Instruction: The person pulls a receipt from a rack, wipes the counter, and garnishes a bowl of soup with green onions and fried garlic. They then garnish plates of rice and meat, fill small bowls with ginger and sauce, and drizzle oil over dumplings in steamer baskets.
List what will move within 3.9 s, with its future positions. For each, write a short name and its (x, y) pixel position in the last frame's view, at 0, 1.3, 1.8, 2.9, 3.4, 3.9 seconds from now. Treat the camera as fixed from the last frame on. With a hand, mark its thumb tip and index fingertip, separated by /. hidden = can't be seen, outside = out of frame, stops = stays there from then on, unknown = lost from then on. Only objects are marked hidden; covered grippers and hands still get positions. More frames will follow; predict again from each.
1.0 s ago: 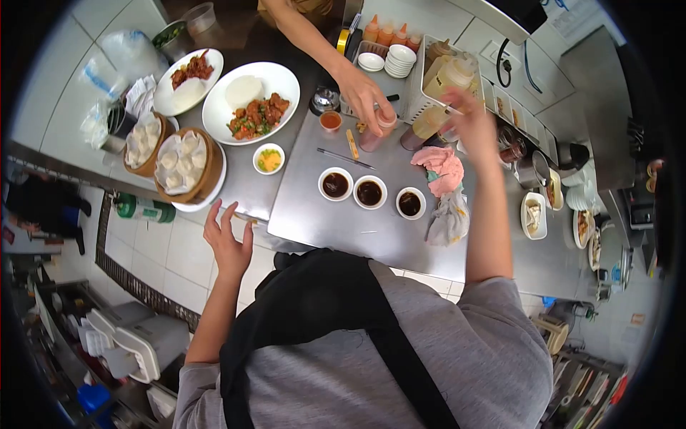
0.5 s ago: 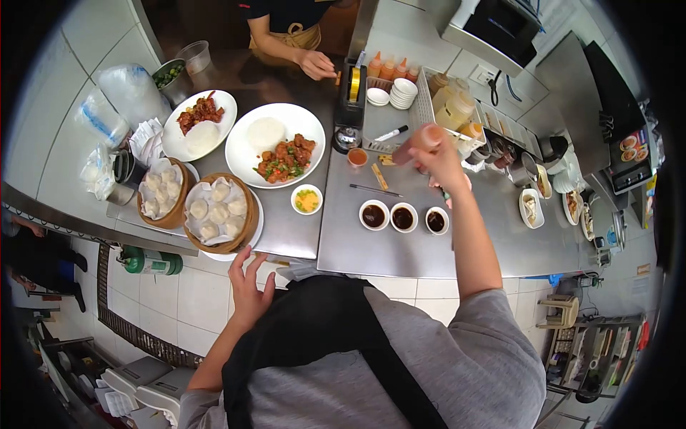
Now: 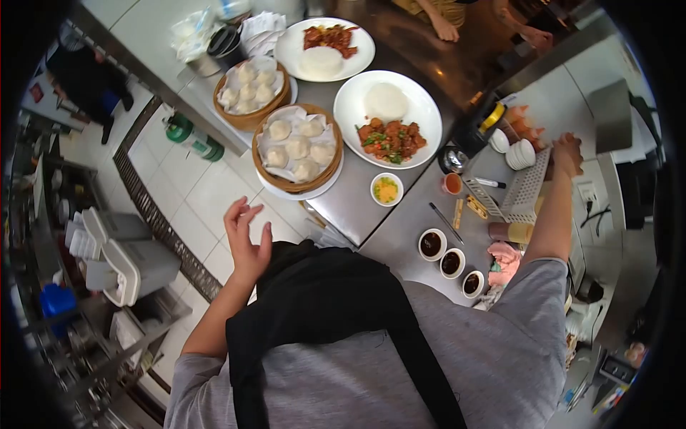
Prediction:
yellow oil squeeze bottle: (512, 233) (529, 204) (371, 181) (307, 106) (289, 89) (270, 91)
left hand: (267, 225)/(260, 208) (245, 152)/(252, 152) (206, 135)/(214, 130) (199, 111)/(203, 99) (191, 117)/(192, 103) (206, 94)/(210, 84)
right hand: (556, 142)/(573, 140) (523, 190)/(545, 189) (315, 173)/(332, 158) (261, 107)/(281, 91) (242, 91)/(260, 77) (222, 96)/(240, 83)

